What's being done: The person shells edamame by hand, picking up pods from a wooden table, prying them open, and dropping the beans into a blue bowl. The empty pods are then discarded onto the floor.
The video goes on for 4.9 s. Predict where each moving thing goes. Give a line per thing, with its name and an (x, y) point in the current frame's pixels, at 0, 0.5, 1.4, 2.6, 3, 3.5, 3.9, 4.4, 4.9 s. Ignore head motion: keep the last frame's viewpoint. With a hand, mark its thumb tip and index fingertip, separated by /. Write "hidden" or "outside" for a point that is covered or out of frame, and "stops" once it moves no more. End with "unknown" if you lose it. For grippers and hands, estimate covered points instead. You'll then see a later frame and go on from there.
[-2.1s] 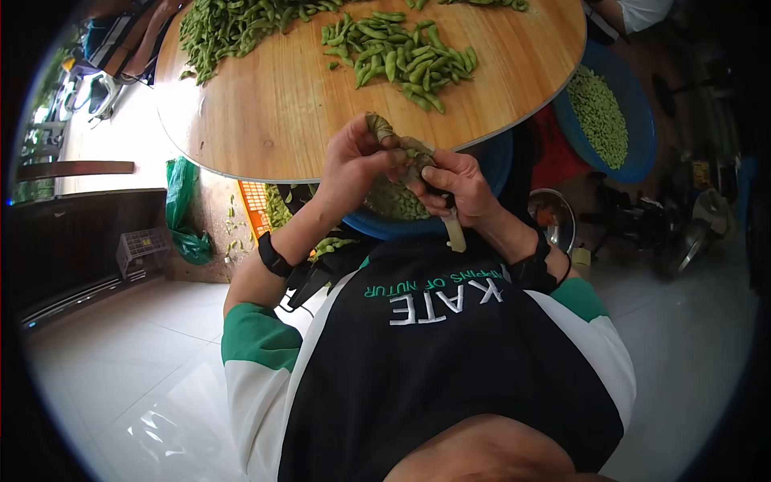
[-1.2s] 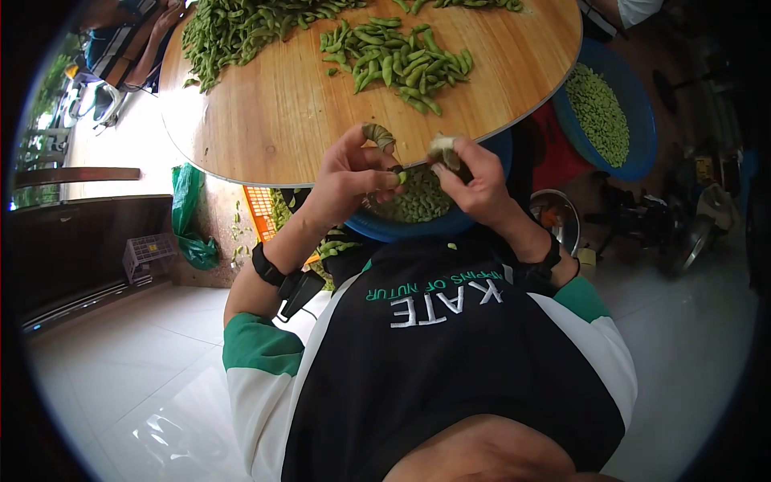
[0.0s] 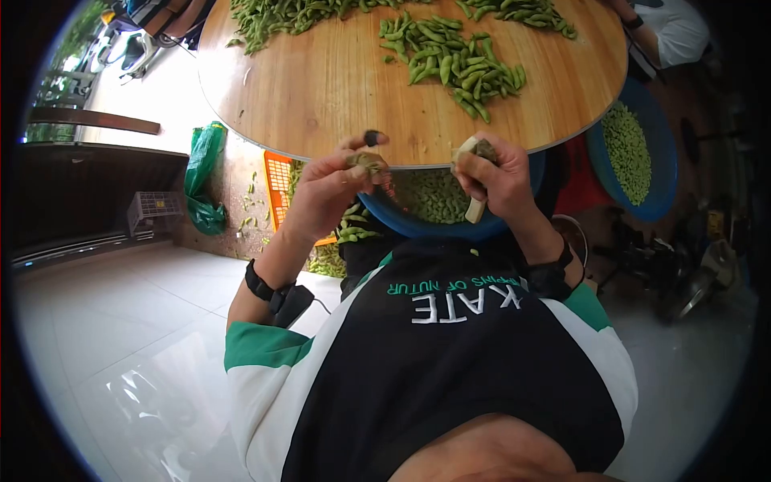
small knife with cream handle: (477, 205) (484, 214) (474, 205) (478, 219) (477, 227) (486, 163) (482, 174) (478, 190) (473, 203)
green edamame pod: hidden hidden (425, 99) (446, 142) (450, 135) (456, 141) (461, 165) (458, 189) (352, 172)
left hand: (361, 169)/(380, 167) (331, 124)/(346, 125) (413, 103)/(417, 105) (429, 139)/(439, 137) (438, 147)/(437, 135) (442, 151)/(446, 156) (439, 179)/(440, 175) (443, 200)/(437, 197) (345, 183)/(361, 173)
right hand: (461, 157)/(463, 168) (459, 168)/(462, 177) (464, 139)/(446, 123) (469, 155)/(447, 140) (467, 151)/(450, 143) (463, 157)/(464, 137) (456, 178)/(472, 149) (463, 186)/(469, 161) (457, 202)/(457, 187)

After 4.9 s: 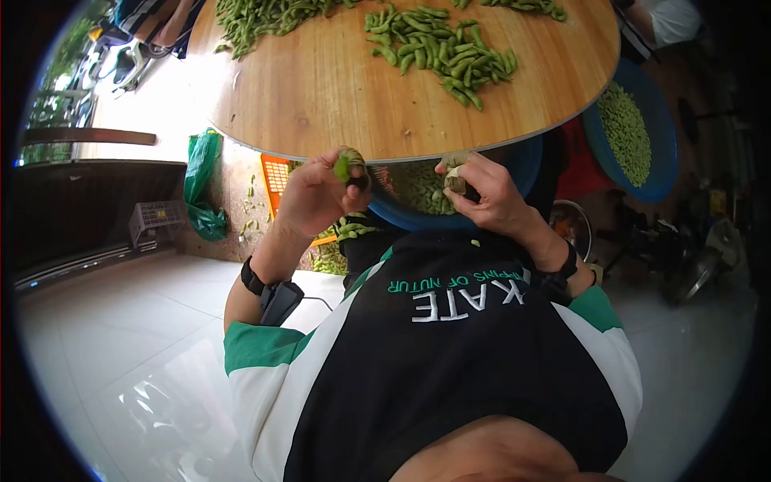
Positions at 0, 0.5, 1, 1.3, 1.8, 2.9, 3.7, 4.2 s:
small knife with cream handle: (470, 193) (495, 196) (494, 200) (492, 195) (477, 199) (480, 203) (494, 200) (502, 198)
green edamame pod: (343, 169) (280, 211) hidden hidden hidden hidden hidden hidden
green edamame pod: hidden hidden hidden (385, 40) (438, 110) (451, 117) hidden hidden
left hand: (337, 180)/(352, 169) (270, 211)/(282, 204) (368, 42)/(377, 31) (380, 49)/(381, 47) (425, 123)/(428, 123) (439, 123)/(442, 131) (316, 208)/(329, 197) (382, 64)/(398, 51)
right hand: (454, 192)/(452, 177) (468, 159)/(465, 143) (483, 147)/(467, 135) (480, 135)/(460, 113) (460, 135)/(434, 117) (468, 141)/(449, 132) (460, 180)/(459, 166) (469, 158)/(467, 152)

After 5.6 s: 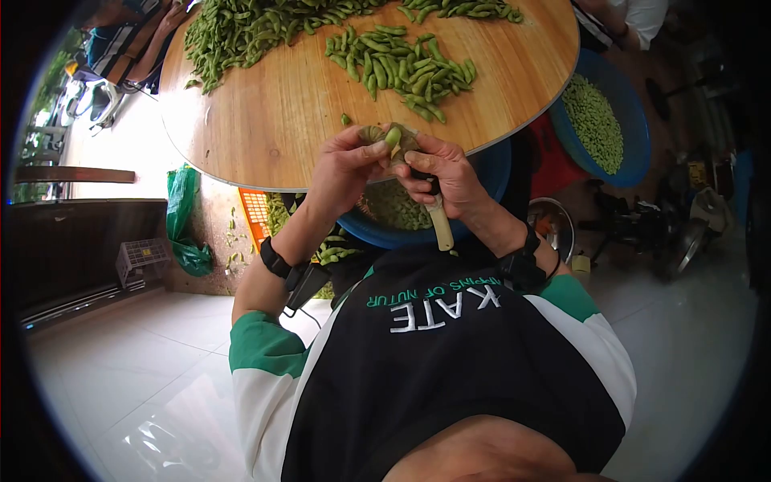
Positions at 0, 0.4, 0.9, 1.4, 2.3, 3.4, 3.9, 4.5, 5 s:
small knife with cream handle: (438, 214) (447, 173) (456, 187) (465, 201) (443, 205) (460, 208) (455, 202) (454, 206) (457, 209)
green edamame pod: (393, 140) (422, 152) hidden hidden hidden hidden hidden hidden hidden
green edamame pod: hidden hidden hidden (335, 43) (402, 123) (417, 149) (418, 148) (421, 152) (429, 156)
left hand: (380, 142)/(384, 135) (402, 146)/(405, 151) (311, 209)/(311, 205) (335, 61)/(339, 50) (387, 124)/(394, 122) (415, 164)/(409, 148) (403, 140)/(412, 155) (411, 147)/(416, 165) (425, 164)/(423, 167)
right hand: (415, 154)/(392, 138) (425, 175)/(418, 149) (426, 205)/(423, 186) (441, 160)/(424, 144) (424, 140)/(400, 121) (431, 146)/(428, 149) (432, 147)/(429, 151) (433, 153)/(427, 154) (439, 163)/(432, 162)

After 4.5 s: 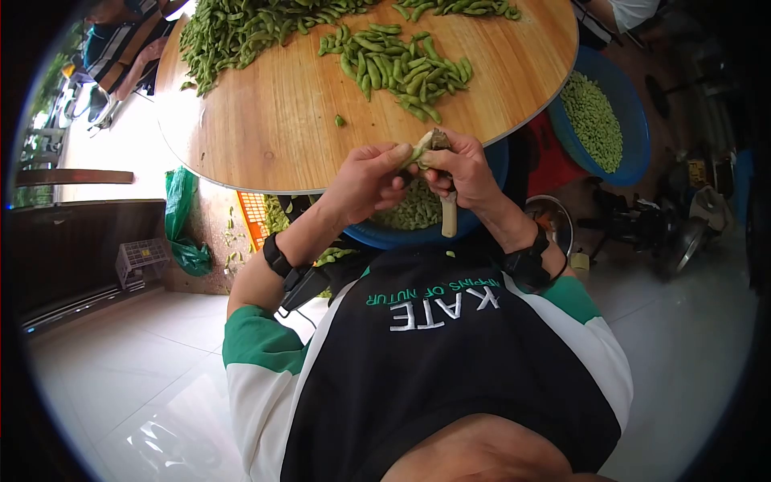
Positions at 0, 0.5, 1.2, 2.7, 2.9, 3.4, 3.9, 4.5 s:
small knife with cream handle: (448, 208) (451, 212) (454, 198) (458, 212) (449, 203) (466, 197) (477, 205) (465, 226)
left hand: (405, 149)/(410, 167) (419, 167)/(417, 170) (413, 140)/(420, 144) (393, 167)/(394, 153) (344, 131)/(350, 120) (305, 119)/(318, 101) (403, 189)/(413, 180) (367, 66)/(366, 49)
right hand: (426, 156)/(421, 157) (433, 165)/(426, 164) (441, 149)/(438, 147) (412, 167)/(406, 168) (405, 156)/(397, 146) (435, 148)/(428, 143) (470, 145)/(451, 139) (451, 165)/(428, 164)

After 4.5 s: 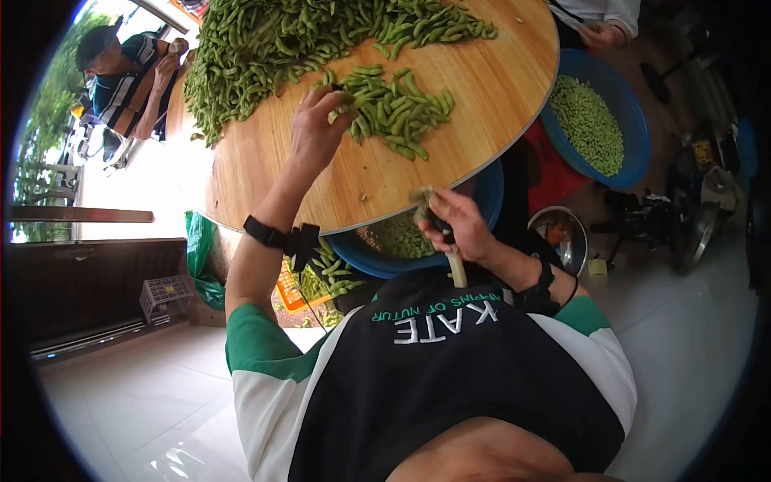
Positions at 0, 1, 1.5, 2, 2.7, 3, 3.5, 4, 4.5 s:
small knife with cream handle: (454, 257) (434, 248) (443, 251) (453, 246) (440, 213) (428, 233) (423, 218) (430, 234) (434, 261)
green edamame pod: (342, 110) (395, 170) (398, 177) (406, 191) (417, 217) (409, 222) (403, 209) hidden hidden
left hand: (350, 115)/(346, 99) (389, 189)/(387, 175) (390, 195)/(389, 176) (395, 191)/(405, 194) (405, 233)/(403, 232) (398, 226)/(388, 223) (388, 223)/(382, 217) (307, 203)/(305, 198) (336, 118)/(332, 111)
right hand: (435, 200)/(415, 201) (414, 184)/(389, 179) (418, 181)/(397, 177) (427, 199)/(410, 195) (428, 217)/(427, 199) (412, 233)/(414, 217) (404, 223)/(401, 206) (413, 239)/(406, 234) (413, 225)/(398, 219)

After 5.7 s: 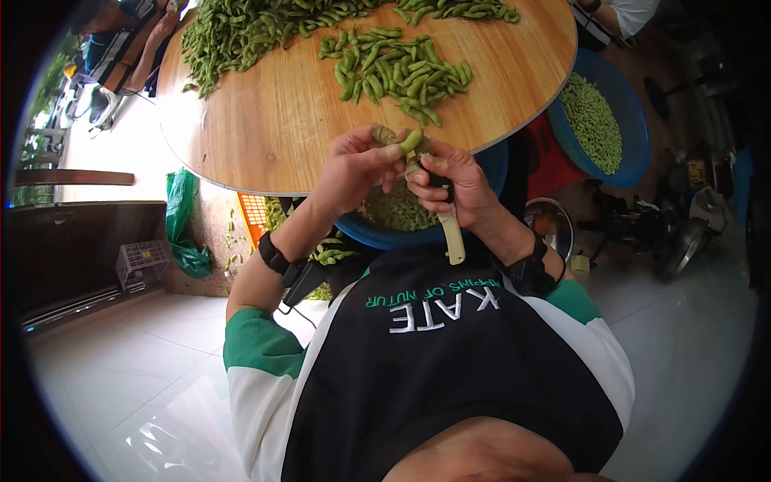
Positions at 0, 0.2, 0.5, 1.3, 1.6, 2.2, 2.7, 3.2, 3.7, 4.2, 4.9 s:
small knife with cream handle: (448, 222) (451, 225) (448, 225) (440, 178) (437, 188) (442, 187) (439, 184) (454, 217) (434, 217) (443, 219) (456, 229)
green edamame pod: (410, 141) (414, 140) (415, 131) (419, 171) (416, 185) (416, 187) hidden hidden hidden hidden hidden
green edamame pod: hidden hidden hidden hidden hidden hidden hidden (306, 91) (390, 133) (395, 141) (413, 142)
left hand: (398, 151)/(393, 146) (398, 158)/(392, 144) (405, 147)/(400, 150) (411, 188)/(408, 185) (411, 194)/(406, 185) (400, 194)/(397, 186) (299, 138)/(314, 125) (311, 95)/(305, 89) (381, 150)/(374, 137) (392, 157)/(390, 148) (401, 162)/(399, 146)
right hand: (429, 157)/(409, 147) (432, 152)/(412, 143) (434, 153)/(412, 140) (427, 172)/(425, 156) (430, 178)/(426, 162) (424, 186)/(423, 172) (417, 187)/(411, 173) (432, 165)/(416, 147) (410, 152)/(388, 142) (418, 162)/(392, 143) (435, 155)/(414, 144)

